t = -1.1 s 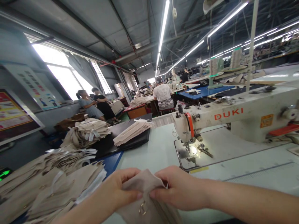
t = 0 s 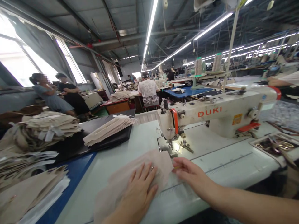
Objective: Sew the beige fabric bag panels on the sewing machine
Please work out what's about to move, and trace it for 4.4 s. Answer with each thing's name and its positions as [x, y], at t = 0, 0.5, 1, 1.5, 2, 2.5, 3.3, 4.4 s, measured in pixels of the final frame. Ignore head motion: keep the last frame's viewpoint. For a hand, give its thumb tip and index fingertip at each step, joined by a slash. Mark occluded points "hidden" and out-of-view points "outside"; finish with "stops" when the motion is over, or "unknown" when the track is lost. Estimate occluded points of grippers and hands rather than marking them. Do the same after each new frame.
beige zippered fabric panel: [131, 184] [136, 183] [136, 183] [136, 183] [136, 183] [136, 183] [135, 179] [139, 165]
small white label: hidden hidden hidden hidden hidden [18, 210] hidden [163, 158]
left hand: [155, 186]/[157, 169] [137, 192]/[140, 173] [49, 206]/[56, 205] [47, 203]/[51, 207] [46, 202]/[45, 208] [34, 200]/[33, 206] [157, 160]/[161, 164] [159, 160]/[161, 162]
right hand: [172, 174]/[168, 163] [164, 179]/[160, 184] [163, 172]/[161, 176] [164, 172]/[162, 176] [163, 171]/[162, 176] [164, 170]/[162, 175] [168, 200]/[159, 171] [169, 185]/[162, 169]

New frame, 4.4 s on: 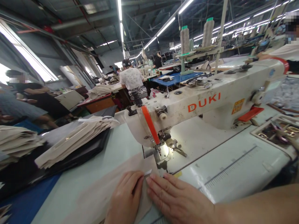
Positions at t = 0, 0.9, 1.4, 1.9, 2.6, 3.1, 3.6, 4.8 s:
beige zippered fabric panel: [111, 196] [107, 213] [111, 201] [112, 199] [113, 200] [113, 201] [119, 189] [117, 180]
small white label: [148, 174] [154, 172] [157, 172] [156, 171] [157, 170] [134, 177] [138, 164] [138, 159]
left hand: [142, 179]/[146, 179] [142, 172]/[148, 169] [148, 174]/[157, 173] [148, 172]/[156, 172] [148, 172]/[157, 172] [156, 180]/[160, 169] [160, 169]/[162, 159] [158, 162]/[160, 154]
right hand: [157, 219]/[146, 192] [161, 203]/[159, 191] [164, 198]/[164, 195] [165, 197]/[163, 194] [163, 181]/[162, 183] [163, 171]/[164, 171] [165, 162]/[167, 161] [164, 159]/[168, 161]

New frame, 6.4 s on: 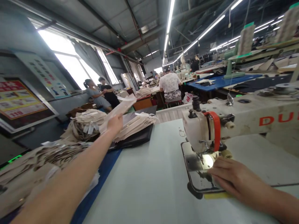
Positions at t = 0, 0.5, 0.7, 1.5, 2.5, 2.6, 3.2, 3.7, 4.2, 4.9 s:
beige zippered fabric panel: hidden hidden [55, 194] [53, 195] [19, 180] [15, 178] [140, 218] [152, 204] [164, 199] [166, 199]
left hand: [128, 116]/[124, 114] [109, 153]/[107, 148] [59, 209]/[69, 194] [54, 208]/[61, 207] unknown
right hand: [214, 174]/[211, 180] [218, 180]/[208, 179] [216, 178]/[209, 180] [217, 179]/[211, 181] [216, 177]/[209, 178] [215, 177]/[210, 178] [214, 174]/[212, 178] [211, 191]/[202, 186] [212, 202]/[200, 196] [212, 199]/[202, 194]

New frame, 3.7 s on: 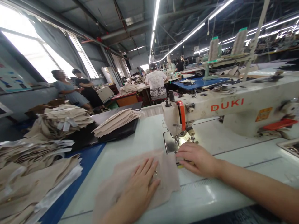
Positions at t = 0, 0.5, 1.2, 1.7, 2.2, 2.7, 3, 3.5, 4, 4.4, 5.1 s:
beige zippered fabric panel: [135, 184] [146, 177] [147, 177] [147, 177] [137, 180] [139, 177] [138, 175] [138, 173] [138, 172] stops
small white label: hidden hidden hidden [64, 179] [167, 160] [175, 162] [173, 157] [175, 159] [155, 154] [176, 159] [155, 155]
left hand: [157, 179]/[158, 162] [129, 173]/[134, 164] [66, 186]/[72, 187] [60, 185]/[67, 184] [159, 162]/[164, 164] [168, 162]/[172, 165] [164, 159]/[170, 162] [166, 162]/[174, 163] [169, 158]/[175, 163] stops
right hand: [181, 162]/[176, 160] [182, 170]/[174, 169] [182, 168]/[176, 167] [182, 169]/[174, 168] [183, 177]/[178, 179] [183, 177]/[182, 179] [183, 176]/[182, 178] [183, 180]/[181, 179] [184, 180]/[184, 181] [185, 180]/[189, 182] [183, 172]/[183, 174]

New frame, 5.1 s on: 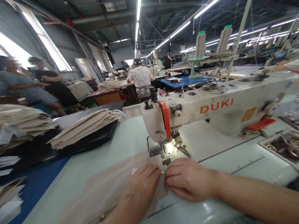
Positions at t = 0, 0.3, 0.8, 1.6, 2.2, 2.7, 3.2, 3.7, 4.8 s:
beige zippered fabric panel: [114, 193] [114, 194] [117, 191] [122, 179] [122, 173] [120, 178] [124, 174] [122, 174] [122, 169]
small white label: [135, 171] [135, 172] [137, 172] [143, 162] [143, 157] [142, 162] [144, 156] [143, 156] [143, 152]
left hand: [153, 173]/[163, 174] [153, 174]/[162, 174] [157, 185]/[161, 170] [162, 172]/[165, 159] [162, 166]/[165, 155] [162, 172]/[165, 160] [161, 166]/[165, 155] [162, 165]/[166, 155] [161, 157]/[163, 149]
right hand: [169, 190]/[170, 191] [168, 175]/[167, 174] [167, 172]/[167, 172] [167, 160]/[168, 160] [167, 156]/[169, 157] [166, 159]/[166, 158] [168, 156]/[170, 158] [168, 155]/[170, 158] [169, 156]/[172, 159]

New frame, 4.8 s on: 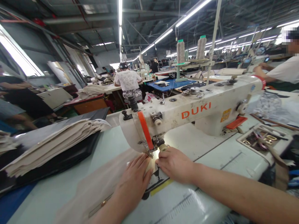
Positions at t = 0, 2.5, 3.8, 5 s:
left hand: [149, 167]/[151, 158] outside unknown
right hand: [158, 164]/[161, 167] [158, 181]/[155, 183] [160, 177]/[154, 181] [143, 213]/[141, 195]

